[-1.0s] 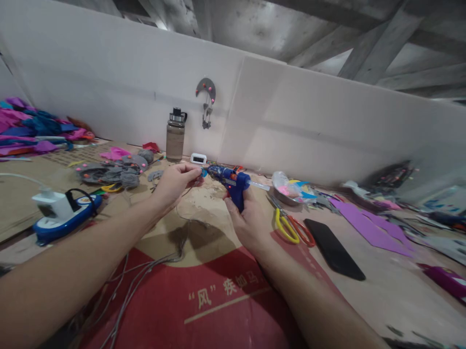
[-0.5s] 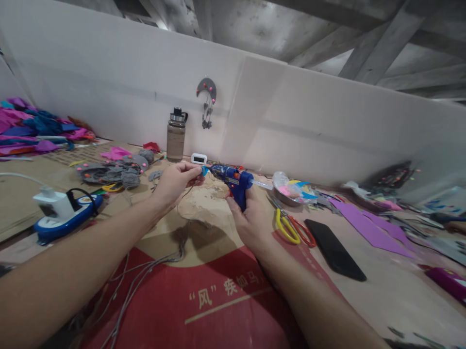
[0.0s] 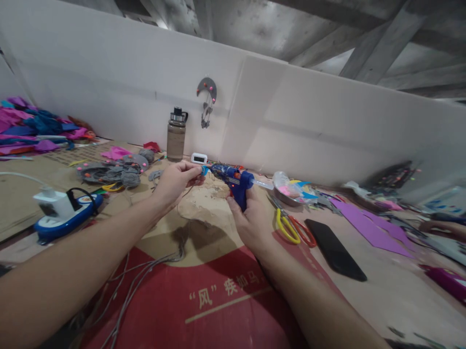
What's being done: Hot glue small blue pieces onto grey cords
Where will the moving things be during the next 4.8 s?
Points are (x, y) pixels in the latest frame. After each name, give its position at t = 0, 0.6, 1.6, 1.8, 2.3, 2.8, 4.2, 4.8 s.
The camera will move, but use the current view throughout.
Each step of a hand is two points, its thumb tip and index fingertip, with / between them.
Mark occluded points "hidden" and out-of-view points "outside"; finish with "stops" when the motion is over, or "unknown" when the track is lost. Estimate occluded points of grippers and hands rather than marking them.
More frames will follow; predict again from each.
blue hot glue gun: (236, 180) (234, 181) (238, 181) (236, 181) (237, 180) (235, 195) hidden hidden
small blue piece: (205, 171) (206, 172) (204, 168) (205, 171) (205, 171) (208, 173) (218, 182) (219, 182)
thin grey cord: (178, 212) (179, 213) (178, 214) (178, 214) (181, 215) (180, 217) (212, 218) (213, 220)
left hand: (205, 168)/(202, 171) (206, 169)/(203, 172) (202, 167)/(200, 170) (203, 168)/(201, 171) (204, 167)/(201, 171) (206, 171)/(205, 173) (219, 181)/(219, 181) (220, 179)/(219, 180)
right hand: (231, 197)/(232, 188) (228, 199)/(229, 191) (232, 197)/(232, 188) (230, 198)/(230, 190) (231, 197)/(232, 187) (238, 199)/(243, 203) (224, 181)/(221, 185) (225, 181)/(224, 187)

